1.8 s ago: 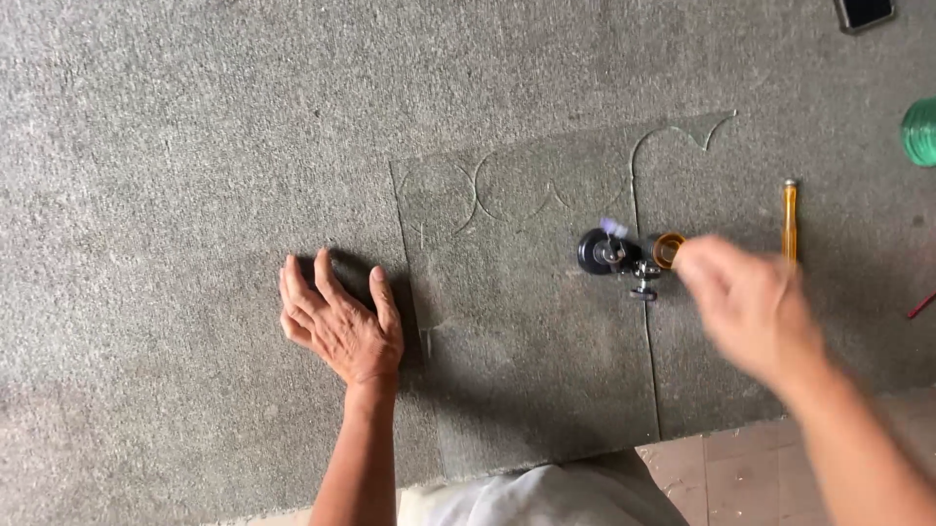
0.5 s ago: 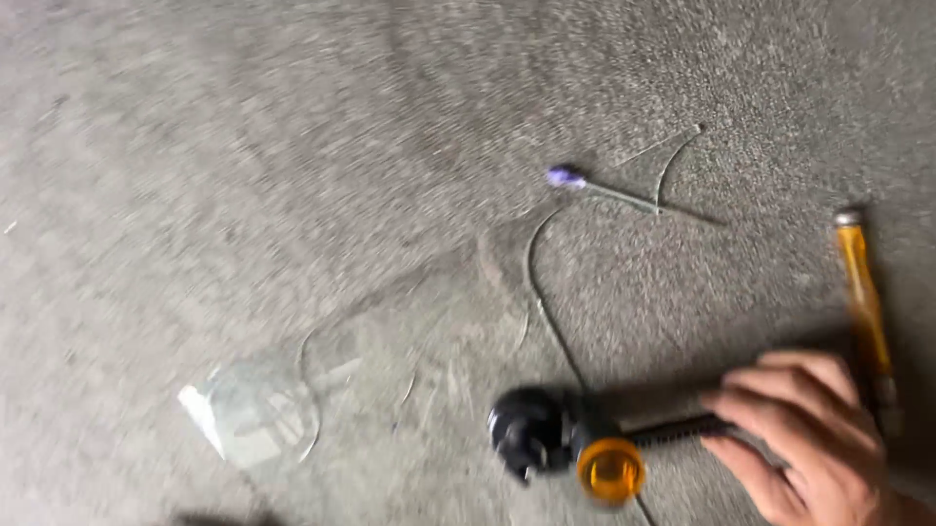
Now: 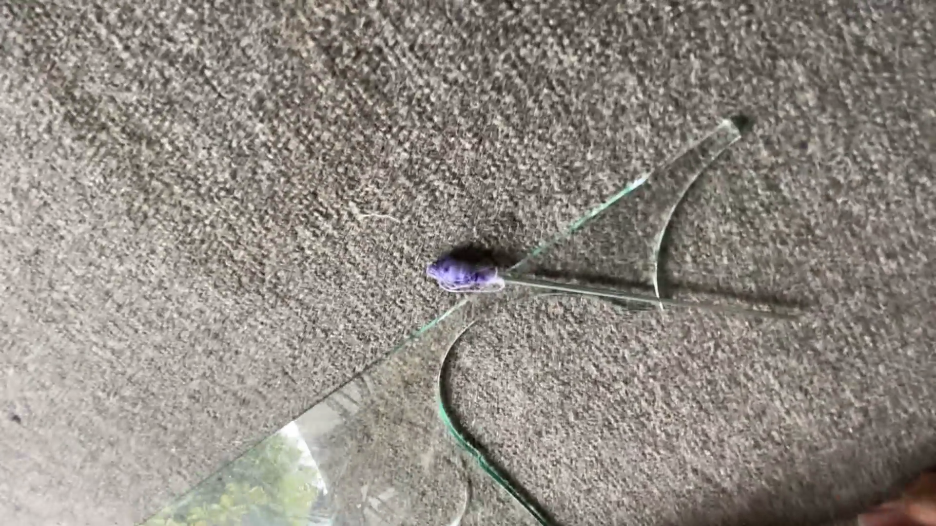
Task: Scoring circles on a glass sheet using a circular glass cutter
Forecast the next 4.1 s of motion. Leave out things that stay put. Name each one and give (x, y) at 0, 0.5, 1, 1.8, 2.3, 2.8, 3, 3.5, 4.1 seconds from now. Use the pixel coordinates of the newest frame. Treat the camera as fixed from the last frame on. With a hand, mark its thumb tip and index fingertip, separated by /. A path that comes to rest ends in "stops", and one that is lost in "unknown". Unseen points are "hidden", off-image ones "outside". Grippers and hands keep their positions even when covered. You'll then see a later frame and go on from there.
black circular glass cutter with orange cap: outside outside (610, 501) (587, 525) (677, 459) outside outside outside outside
right hand: (841, 448)/(844, 411) outside/(819, 518) (722, 442)/(696, 414) (384, 385)/(358, 327) (823, 448)/(818, 420) outside outside outside outside

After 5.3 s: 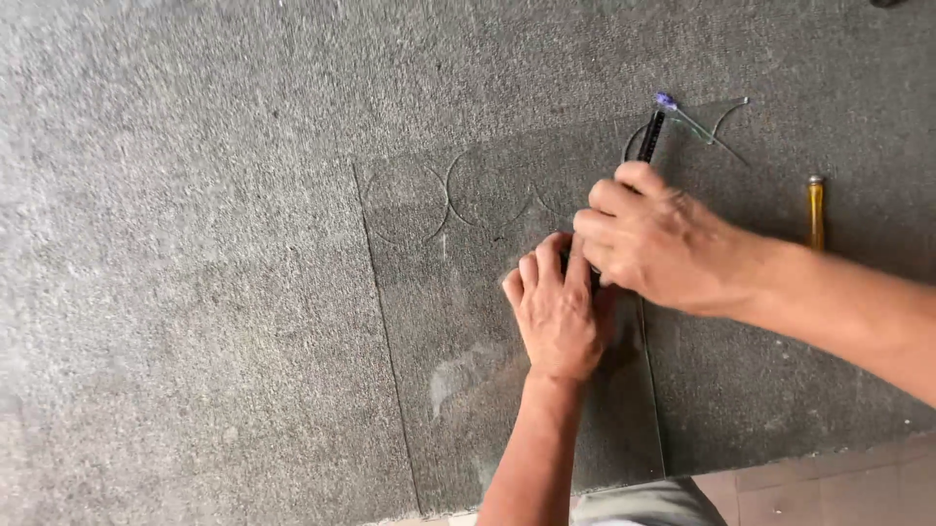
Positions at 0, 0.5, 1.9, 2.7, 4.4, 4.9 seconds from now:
black circular glass cutter with orange cap: (603, 263) (636, 288) (578, 315) (561, 289) (541, 328) (541, 271)
yellow pen-style glass cutter: (816, 231) (816, 231) (789, 229) (792, 232) hidden hidden
left hand: (623, 276)/(584, 231) (644, 336)/(609, 307) (576, 352)/(559, 320) (527, 304)/(520, 250) (477, 340)/(478, 326) (491, 294)/(495, 276)
right hand: (593, 249)/(610, 253) (794, 276)/(845, 272) (766, 265)/(793, 236) (649, 287)/(637, 281) unknown

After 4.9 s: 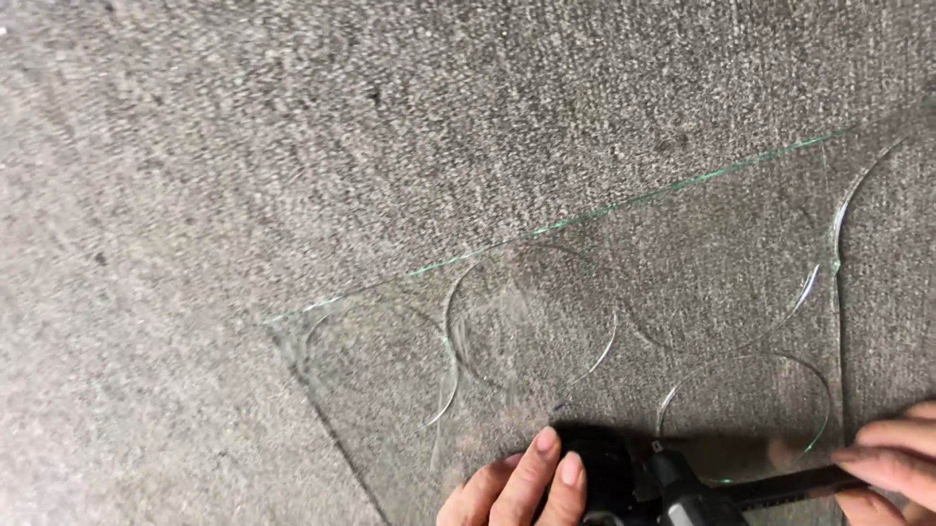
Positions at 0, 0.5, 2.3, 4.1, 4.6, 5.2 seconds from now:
black circular glass cutter with orange cap: (670, 489) (683, 494) (775, 412) (691, 436) outside (687, 508)
left hand: (567, 477)/(573, 462) outside/(540, 466) (726, 410)/(725, 372) (628, 467)/(580, 389) (652, 517)/(592, 433) (636, 479)/(590, 423)

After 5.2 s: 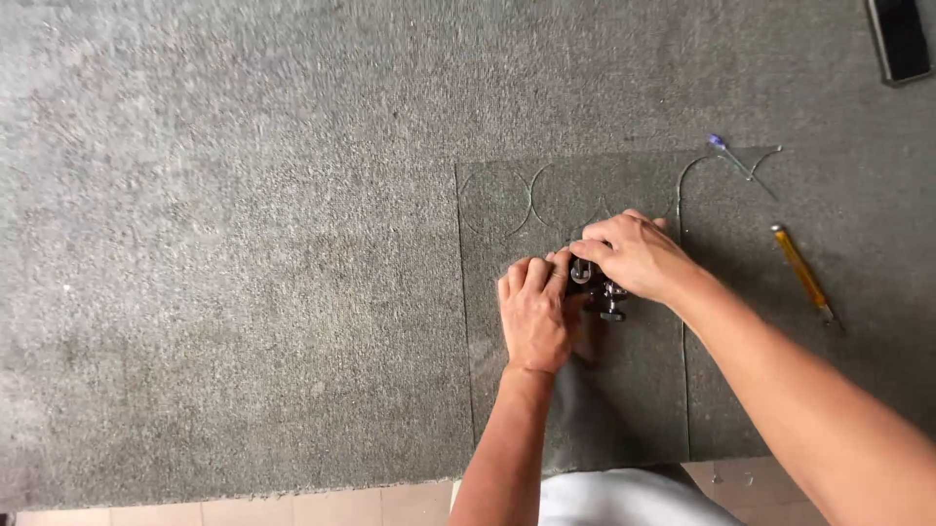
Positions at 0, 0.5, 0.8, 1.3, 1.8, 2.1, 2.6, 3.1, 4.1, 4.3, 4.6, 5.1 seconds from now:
black circular glass cutter with orange cap: (603, 286) (620, 286) (620, 286) (620, 286) (620, 286) (620, 286) (620, 286) (620, 286) (620, 286) (619, 282) (617, 288) (623, 277)
thin oil swab with purple tip: (743, 167) (746, 170) (742, 177) (627, 336) (574, 326) (578, 328) (689, 287) (593, 233) (710, 187) stops
left hand: (578, 300)/(565, 250) (437, 343)/(375, 325) (384, 327)/(323, 325) (385, 318)/(325, 315) (388, 315)/(324, 312) (390, 317)/(326, 313) (388, 319)/(324, 319) (389, 317)/(330, 316) (408, 292)/(340, 279) (407, 251)/(341, 237) (438, 252)/(363, 228) (605, 287)/(614, 254)
right hand: (578, 247)/(601, 269) (760, 195)/(774, 187) (766, 211)/(760, 220) (641, 365)/(638, 365) (587, 360)/(583, 365) (594, 365)/(590, 371) (743, 285)/(739, 290) (632, 204)/(627, 209) (685, 274)/(684, 275) (654, 288)/(660, 284) (650, 292)/(661, 288) (649, 293)/(658, 272)

